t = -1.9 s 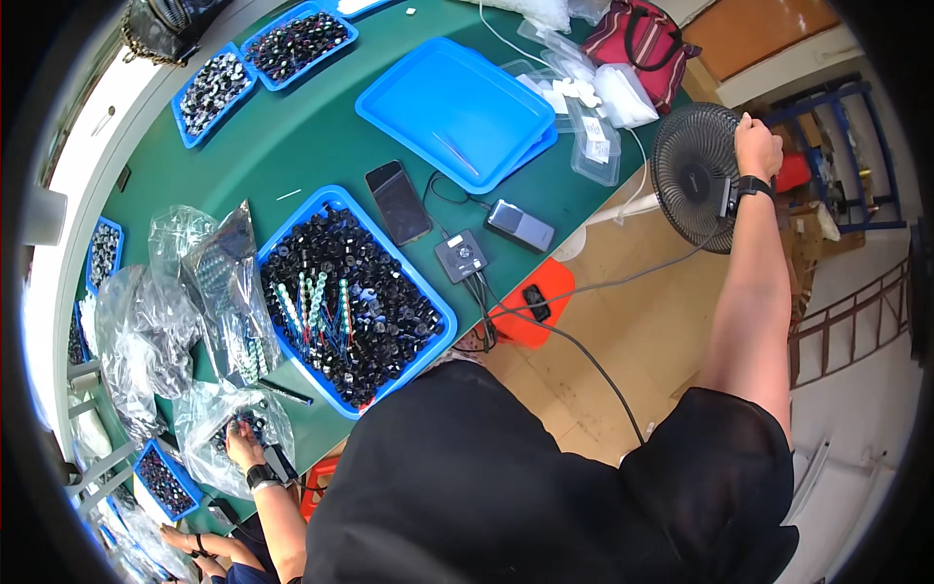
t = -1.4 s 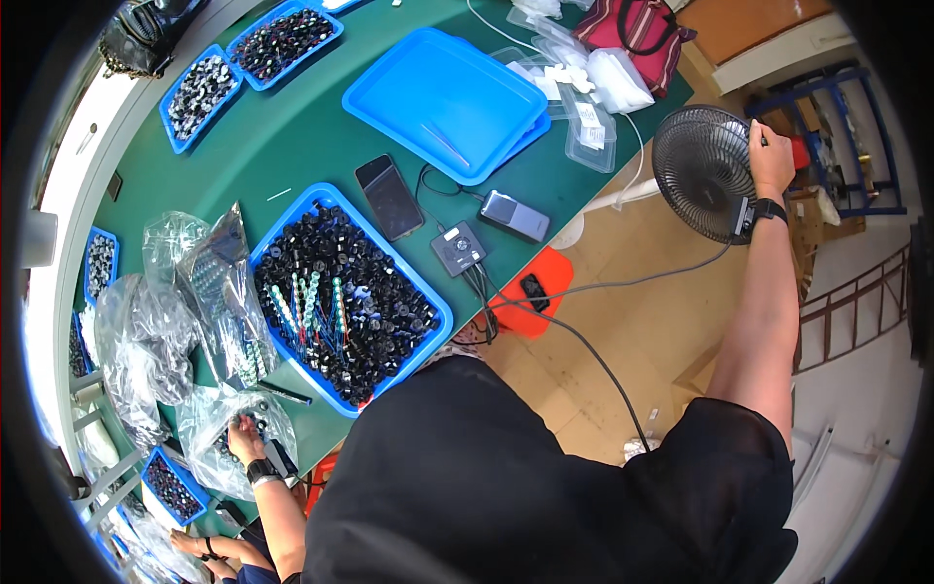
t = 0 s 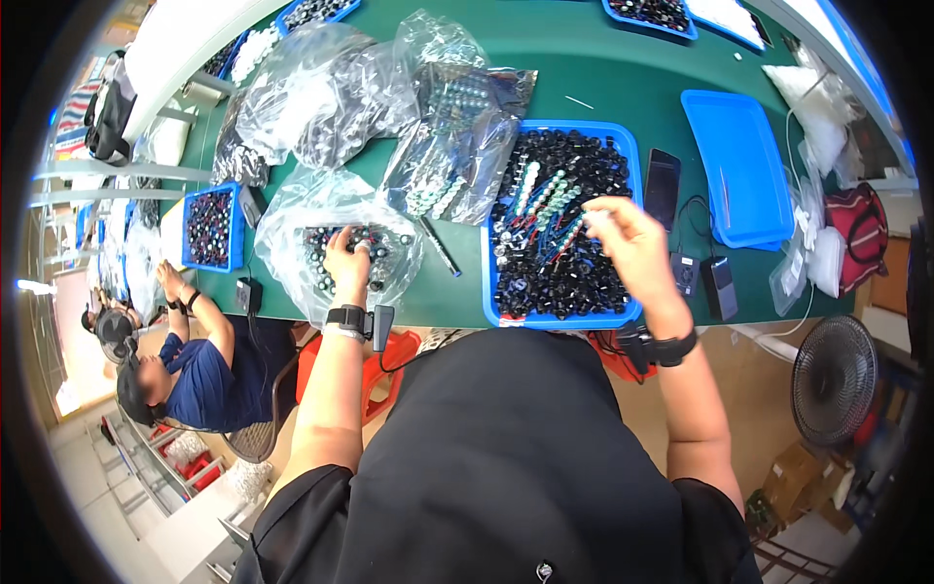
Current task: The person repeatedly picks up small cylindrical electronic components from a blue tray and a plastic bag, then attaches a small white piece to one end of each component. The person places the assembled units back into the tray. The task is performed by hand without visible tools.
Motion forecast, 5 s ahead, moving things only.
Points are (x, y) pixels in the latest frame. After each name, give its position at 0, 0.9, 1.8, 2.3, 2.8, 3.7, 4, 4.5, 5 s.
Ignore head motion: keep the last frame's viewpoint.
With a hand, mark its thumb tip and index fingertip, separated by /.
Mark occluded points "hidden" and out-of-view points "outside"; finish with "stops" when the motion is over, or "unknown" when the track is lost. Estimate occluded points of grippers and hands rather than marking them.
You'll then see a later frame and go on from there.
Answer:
strip of round green wired circuit boards: (591, 220) (549, 243) (521, 248) (517, 251) (503, 244) (553, 263) (556, 266) (521, 253) (526, 252)
small black cylindrical housing: hidden hidden hidden hidden hidden hidden (511, 274) (515, 247) (519, 248)
left hand: (367, 238)/(360, 223) (510, 254)/(508, 240) (508, 253)/(510, 228) (502, 253)/(506, 237) (488, 239)/(488, 230) (490, 278)/(494, 261) (507, 280)/(512, 267) (515, 260)/(521, 236) (521, 251)/(521, 237)
right hand: (599, 220)/(594, 210) (553, 247)/(544, 237) (520, 245)/(523, 242) (517, 253)/(518, 251) (504, 256)/(505, 254) (559, 259)/(555, 255) (561, 264)/(556, 259) (529, 253)/(524, 245) (531, 254)/(532, 249)

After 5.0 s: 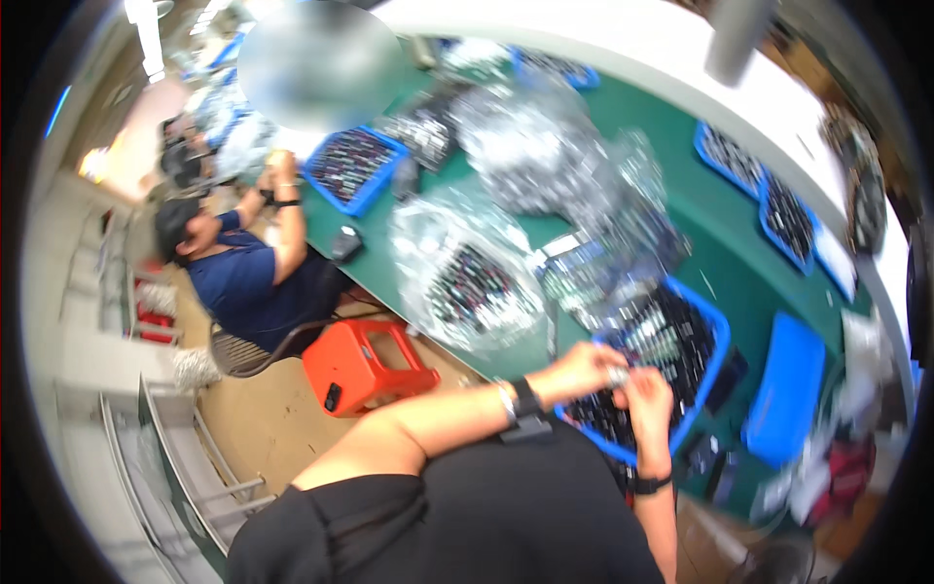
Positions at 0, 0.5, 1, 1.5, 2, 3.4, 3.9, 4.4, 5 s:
strip of round green wired circuit boards: (625, 377) (635, 377) (643, 378) (646, 365) (652, 381) (627, 379) stops
small black cylindrical housing: (622, 371) (634, 357) (529, 284) hidden hidden hidden hidden hidden hidden
left hand: (624, 374)/(626, 364) (628, 358)/(631, 349) (533, 289)/(535, 285) (510, 282)/(501, 258) (588, 352)/(598, 345) (605, 381)/(615, 367) (612, 378)/(626, 363) (607, 380)/(628, 374) (617, 383)/(630, 369)
right hand: (627, 380)/(630, 377) (632, 368)/(629, 364) (647, 375)/(647, 374) (645, 361)/(647, 358) (653, 388)/(651, 379) (629, 381)/(628, 374) (631, 378)/(629, 372) (623, 381)/(620, 376) (630, 377)/(628, 371)

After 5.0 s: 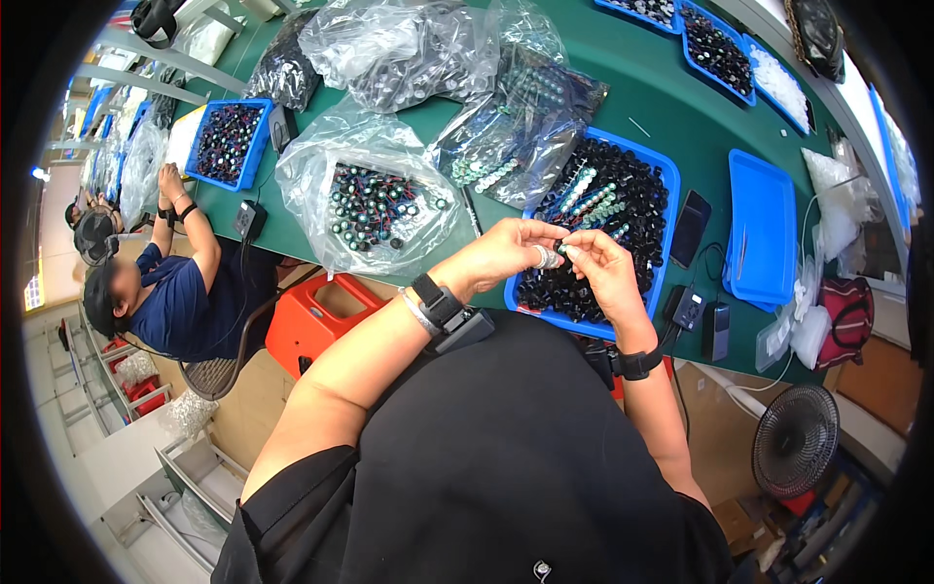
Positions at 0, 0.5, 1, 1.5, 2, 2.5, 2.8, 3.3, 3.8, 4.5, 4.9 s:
strip of round green wired circuit boards: hidden hidden hidden hidden (608, 247) (625, 264) (622, 258) (586, 251) (566, 247) stops
small black cylindrical housing: (559, 247) (557, 245) (558, 248) (497, 212) (372, 208) hidden hidden hidden hidden hidden hidden
small black cylindrical housing: hidden hidden hidden hidden hidden hidden hidden (554, 242) (557, 242) (556, 235) (500, 193)
left hand: (557, 260)/(569, 239) (552, 259)/(565, 237) (550, 258)/(562, 240) (498, 218)/(500, 211) (386, 206)/(384, 203) (515, 266)/(525, 254) (525, 268)/(533, 257) (556, 256)/(559, 233) (550, 256)/(565, 233) (553, 243)/(558, 230) (502, 206)/(509, 188)
right hand: (571, 249)/(567, 242) (567, 250)/(573, 242) (563, 254)/(569, 245) (595, 241)/(594, 234) (614, 230)/(626, 235) (639, 235)/(641, 222) (625, 241)/(622, 230) (587, 247)/(582, 242) (573, 250)/(573, 246) (560, 257)/(560, 251) (567, 250)/(565, 244)

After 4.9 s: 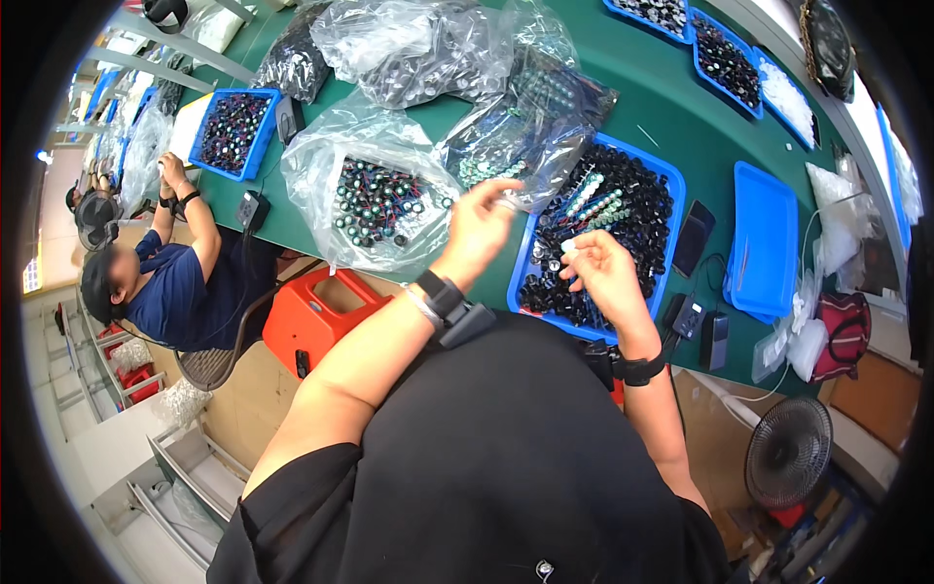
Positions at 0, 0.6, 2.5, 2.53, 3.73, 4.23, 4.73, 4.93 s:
strip of round green wired circuit boards: (569, 250) (613, 266) (568, 257) (566, 257) (607, 271) (596, 268) (590, 271) (588, 268)
small black cylindrical housing: (509, 194) (378, 196) hidden hidden hidden hidden hidden hidden
left hand: (510, 208)/(519, 190) (386, 198)/(378, 187) (562, 245)/(562, 237) (561, 246)/(561, 239) (545, 268)/(542, 259) (538, 259)/(543, 251) (538, 268)/(542, 255) (541, 259)/(545, 251)
right hand: (573, 254)/(571, 248) (615, 255)/(611, 245) (567, 258)/(564, 255) (567, 260)/(563, 256) (608, 267)/(603, 260) (597, 267)/(592, 261) stops

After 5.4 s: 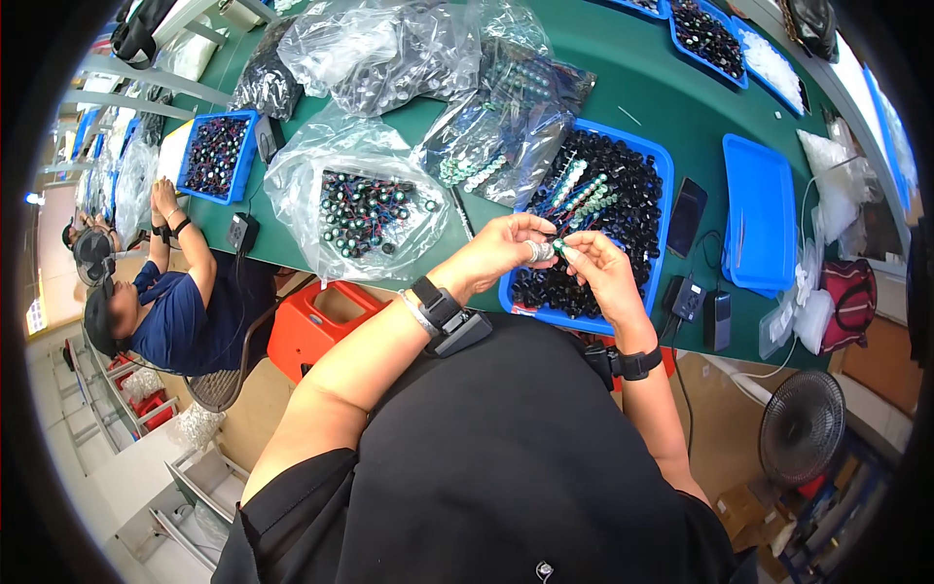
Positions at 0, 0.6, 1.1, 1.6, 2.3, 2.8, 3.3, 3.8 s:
strip of round green wired circuit boards: (562, 248) (557, 245) (558, 244) (527, 246) (596, 260) (589, 267) (579, 260) (563, 249)
small black cylindrical housing: (552, 241) (550, 239) (551, 233) (529, 216) (340, 198) hidden hidden hidden
left hand: (544, 248)/(554, 234) (545, 251)/(553, 231) (545, 239)/(547, 226) (525, 222)/(526, 212) (346, 198)/(332, 193) (524, 267)/(528, 257) (536, 238)/(539, 240) (548, 252)/(556, 228)
right hand: (570, 250)/(565, 245) (563, 245)/(563, 240) (555, 244)/(552, 239) (528, 250)/(520, 247) (597, 250)/(590, 246) (594, 265)/(588, 256) (583, 261)/(576, 252) (574, 249)/(568, 243)

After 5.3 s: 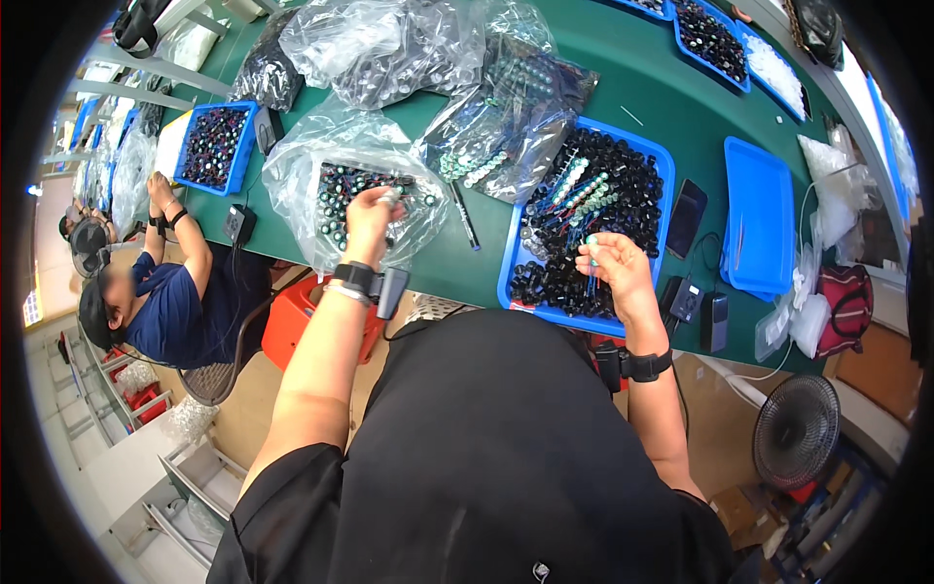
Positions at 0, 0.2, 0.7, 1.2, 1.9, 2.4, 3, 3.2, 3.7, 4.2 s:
strip of round green wired circuit boards: (593, 254) (597, 253) (592, 258) (577, 257) (559, 247) (552, 225) (596, 247) (598, 249) (595, 260) (584, 249)
small black cylindrical housing: (394, 193) (355, 194) hidden hidden hidden hidden hidden hidden hidden hidden
small black cylindrical housing: hidden hidden hidden (548, 236) (551, 238) (550, 208) (351, 180) hidden hidden hidden
left hand: (393, 192)/(393, 188) (363, 198)/(359, 195) (525, 257)/(528, 240) (546, 255)/(550, 234) (548, 247)/(555, 230) (546, 210)/(546, 195) (354, 185)/(345, 176) (403, 176)/(396, 159) (515, 270)/(517, 266) (527, 250)/(531, 237)
right hand: (595, 244)/(591, 239) (600, 248)/(595, 241) (595, 258)/(588, 249) (582, 259)/(575, 250) (563, 246)/(561, 243) (555, 227)/(547, 218) (601, 237)/(594, 235) (603, 244)/(596, 240) (599, 258)/(593, 250) (589, 250)/(580, 240)

